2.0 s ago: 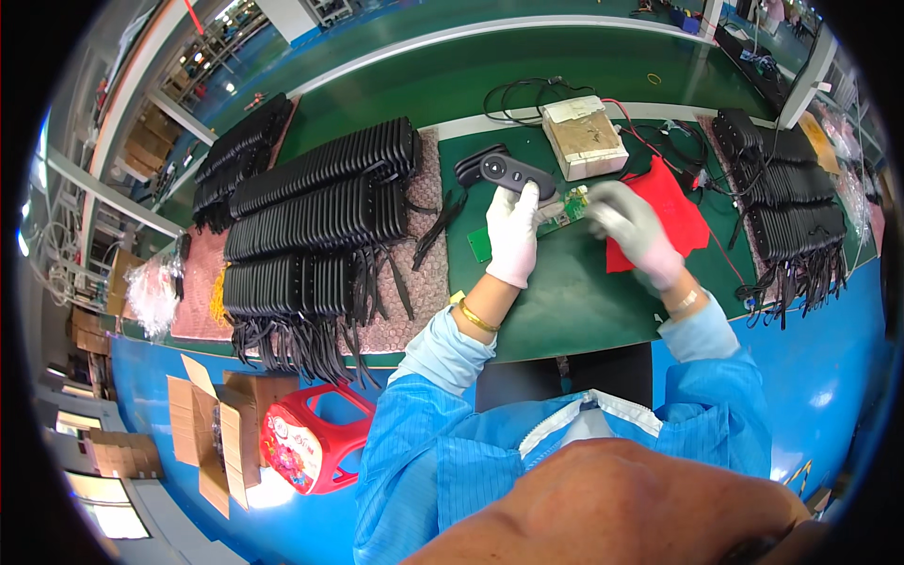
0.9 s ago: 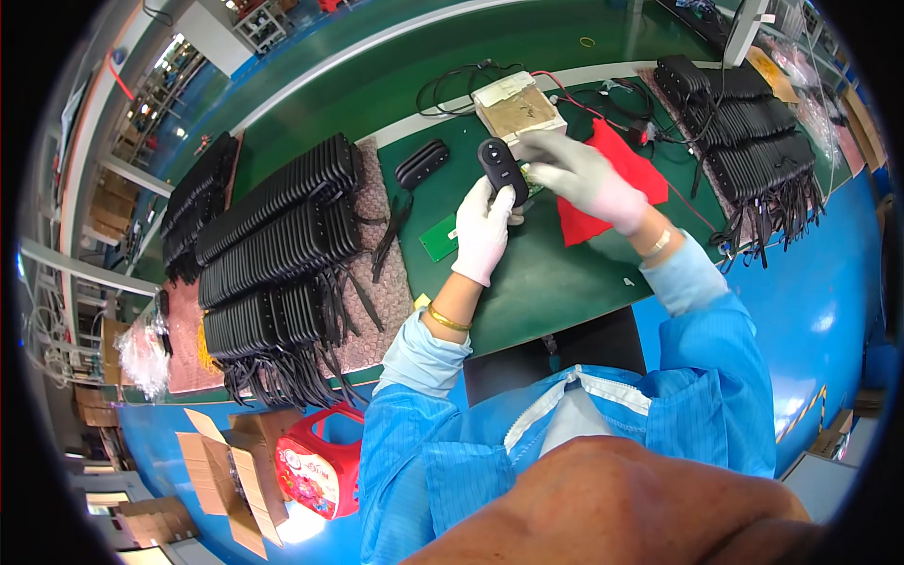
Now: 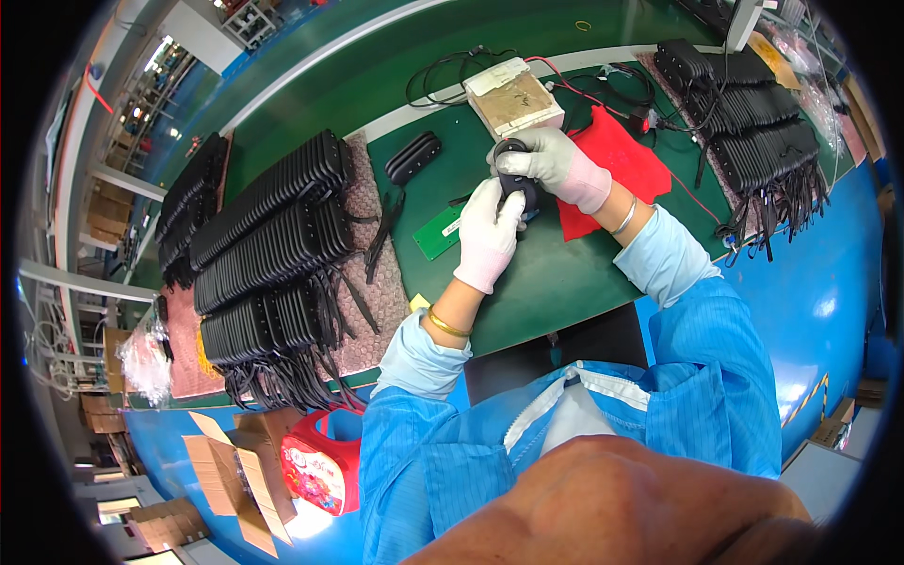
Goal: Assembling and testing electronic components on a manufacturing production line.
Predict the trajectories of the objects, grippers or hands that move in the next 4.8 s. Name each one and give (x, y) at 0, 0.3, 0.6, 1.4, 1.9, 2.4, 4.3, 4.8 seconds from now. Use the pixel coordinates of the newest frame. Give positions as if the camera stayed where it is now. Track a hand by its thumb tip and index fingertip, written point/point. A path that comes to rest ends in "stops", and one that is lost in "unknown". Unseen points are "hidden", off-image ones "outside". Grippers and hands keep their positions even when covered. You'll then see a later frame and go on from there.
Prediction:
black remote control with white button symbols: (517, 179) (517, 178) (518, 179) (505, 168) (503, 172) (491, 166) (516, 177) (516, 177)
left hand: (516, 203)/(517, 195) (517, 202)/(517, 197) (517, 203)/(517, 198) (508, 191)/(512, 183) (506, 193)/(508, 183) (501, 190)/(499, 179) (521, 205)/(520, 196) (523, 205)/(519, 199)
right hand: (501, 165)/(492, 166) (503, 166)/(495, 167) (503, 166)/(499, 169) (652, 128)/(637, 109) (637, 120)/(635, 109) (494, 163)/(482, 169) unknown

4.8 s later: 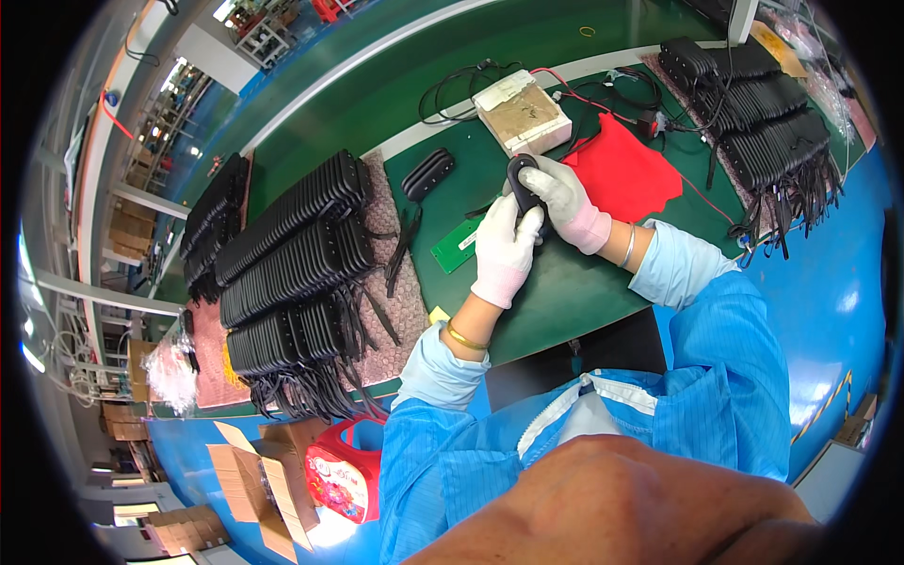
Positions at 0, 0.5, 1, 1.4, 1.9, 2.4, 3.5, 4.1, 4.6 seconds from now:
black remote control with white button symbols: (527, 189) (527, 189) (525, 188) (527, 183) (529, 175) (508, 192) (522, 193) (424, 170) (400, 179)
right hand: (527, 178)/(512, 180) (528, 177)/(512, 182) (530, 171)/(511, 177) (499, 278)/(479, 263) (478, 305)/(461, 295) (468, 275)/(447, 266) (518, 174)/(509, 177) (583, 110)/(570, 105) (736, 233)/(727, 214)

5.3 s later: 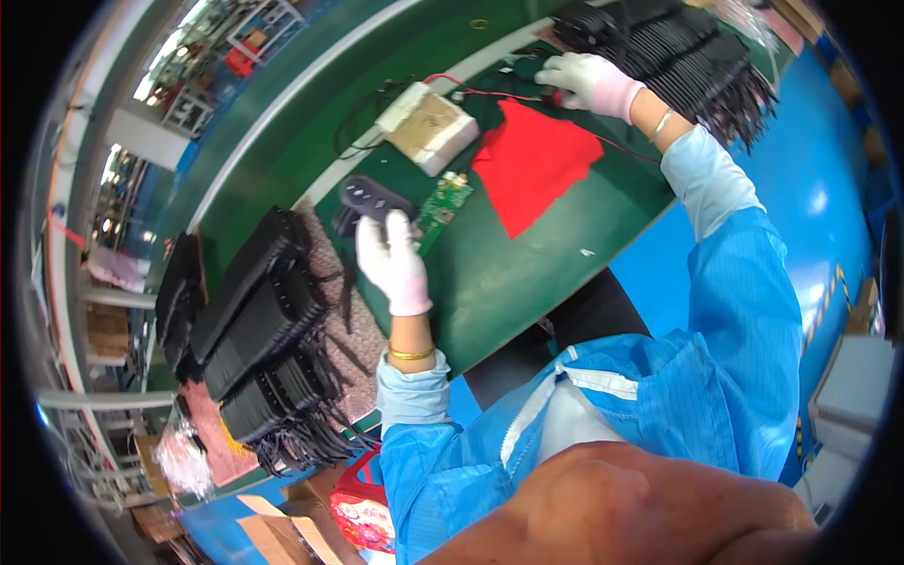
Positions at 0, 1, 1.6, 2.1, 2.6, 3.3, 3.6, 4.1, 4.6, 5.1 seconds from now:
black remote control with white button symbols: (376, 202) (406, 193) (403, 195) (411, 196) (414, 191) (427, 196) (445, 200) stops
left hand: (395, 218)/(394, 211) (420, 214)/(416, 203) (413, 212)/(411, 201) (423, 214)/(422, 204) (425, 211)/(423, 201) (443, 221)/(438, 209) (452, 222)/(448, 213) (454, 223)/(450, 219) (455, 223)/(451, 219) (453, 222)/(450, 210)
right hand: (575, 99)/(546, 76) (566, 93)/(558, 83) (676, 178)/(660, 161) (680, 183)/(676, 177) (687, 176)/(673, 165) (417, 194)/(405, 192) (430, 189)/(420, 199) (433, 193)/(422, 204) (435, 195)/(422, 200) (626, 173)/(627, 132)

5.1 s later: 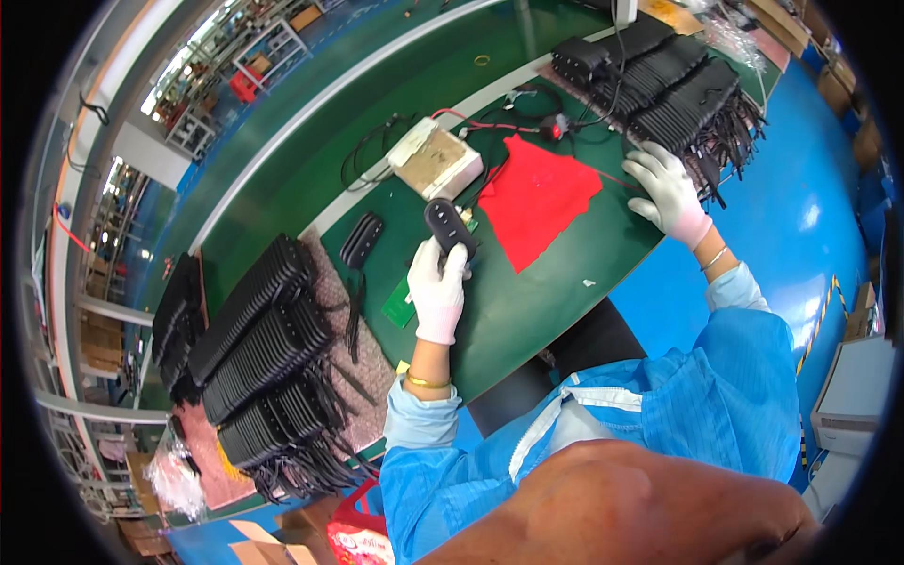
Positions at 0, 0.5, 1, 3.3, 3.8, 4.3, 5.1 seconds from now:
black remote control with white button symbols: (449, 232) (447, 227) (431, 232) hidden (450, 230) stops
right hand: (625, 204)/(626, 164) (582, 197)/(579, 160) (422, 221)/(406, 222) unknown

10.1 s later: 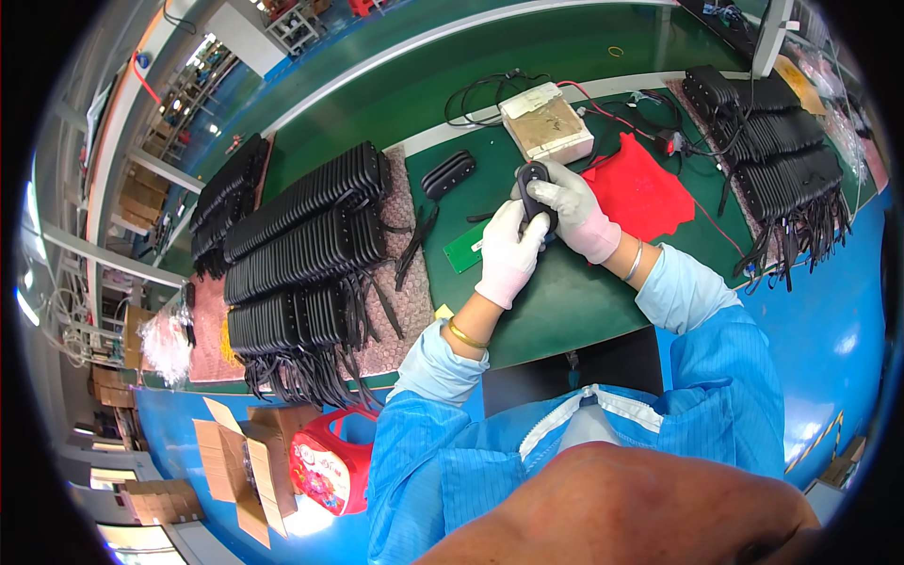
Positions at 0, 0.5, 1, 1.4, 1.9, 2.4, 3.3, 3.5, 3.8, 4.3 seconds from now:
left hand: (540, 224)/(539, 220) (536, 223)/(538, 213) (541, 226)/(540, 217) (543, 225)/(543, 216) (544, 223)/(544, 214) (542, 216)/(538, 212) (558, 222)/(550, 210) stops
right hand: (539, 189)/(520, 178) (665, 133)/(650, 109) (675, 159)/(665, 151) (678, 153)/(668, 139) (678, 147)/(674, 137) (527, 182)/(512, 180) (553, 178)/(534, 187) stops

